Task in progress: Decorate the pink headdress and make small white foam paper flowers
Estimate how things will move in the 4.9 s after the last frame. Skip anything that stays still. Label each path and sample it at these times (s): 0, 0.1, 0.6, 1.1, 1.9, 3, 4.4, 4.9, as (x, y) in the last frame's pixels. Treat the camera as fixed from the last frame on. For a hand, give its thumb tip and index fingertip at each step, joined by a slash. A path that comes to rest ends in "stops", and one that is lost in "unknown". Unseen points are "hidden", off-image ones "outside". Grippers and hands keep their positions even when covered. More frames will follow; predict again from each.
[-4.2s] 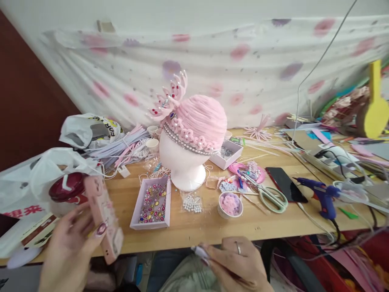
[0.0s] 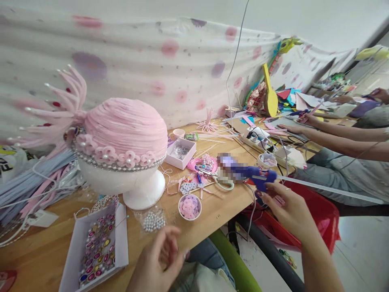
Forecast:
smartphone in pink case: (230, 165) (230, 165) (230, 165) (230, 165) (230, 165) (233, 168) (235, 167) (234, 172)
blue hot glue gun: (255, 176) (239, 185) (196, 202) (199, 188) (188, 194) (190, 198) stops
paper cup of pink and purple flowers: (190, 208) (190, 208) (166, 238) (180, 225) (180, 226) (180, 226) hidden hidden
left hand: (179, 238)/(173, 220) (185, 228)/(169, 207) (176, 238)/(162, 220) (180, 237)/(174, 207) (182, 233)/(167, 210) (184, 230)/(168, 210) unknown
right hand: (260, 193)/(258, 188) (248, 200)/(245, 195) (205, 216)/(202, 207) (205, 199)/(205, 194) (195, 208)/(195, 201) (233, 179)/(242, 169) (236, 177)/(242, 162) (229, 190)/(243, 170)

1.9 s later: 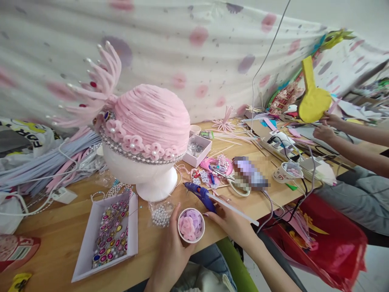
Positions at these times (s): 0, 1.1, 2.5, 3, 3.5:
paper cup of pink and purple flowers: (191, 225) (191, 225) hidden hidden (188, 217)
right hand: (208, 210)/(208, 202) (251, 185)/(261, 176) (255, 184)/(264, 169) (243, 196)/(264, 177) (240, 201)/(266, 183)

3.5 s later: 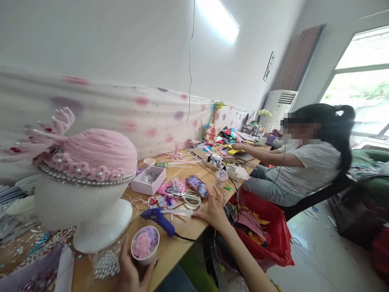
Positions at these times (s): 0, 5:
paper cup of pink and purple flowers: (145, 244) (137, 257)
right hand: (194, 211)/(205, 186) outside/(67, 256)

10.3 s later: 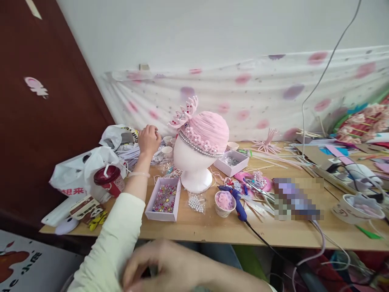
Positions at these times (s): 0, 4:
left hand: (156, 133)/(156, 131) (189, 162)/(179, 148)
right hand: (129, 270)/(131, 257) (230, 122)/(224, 115)

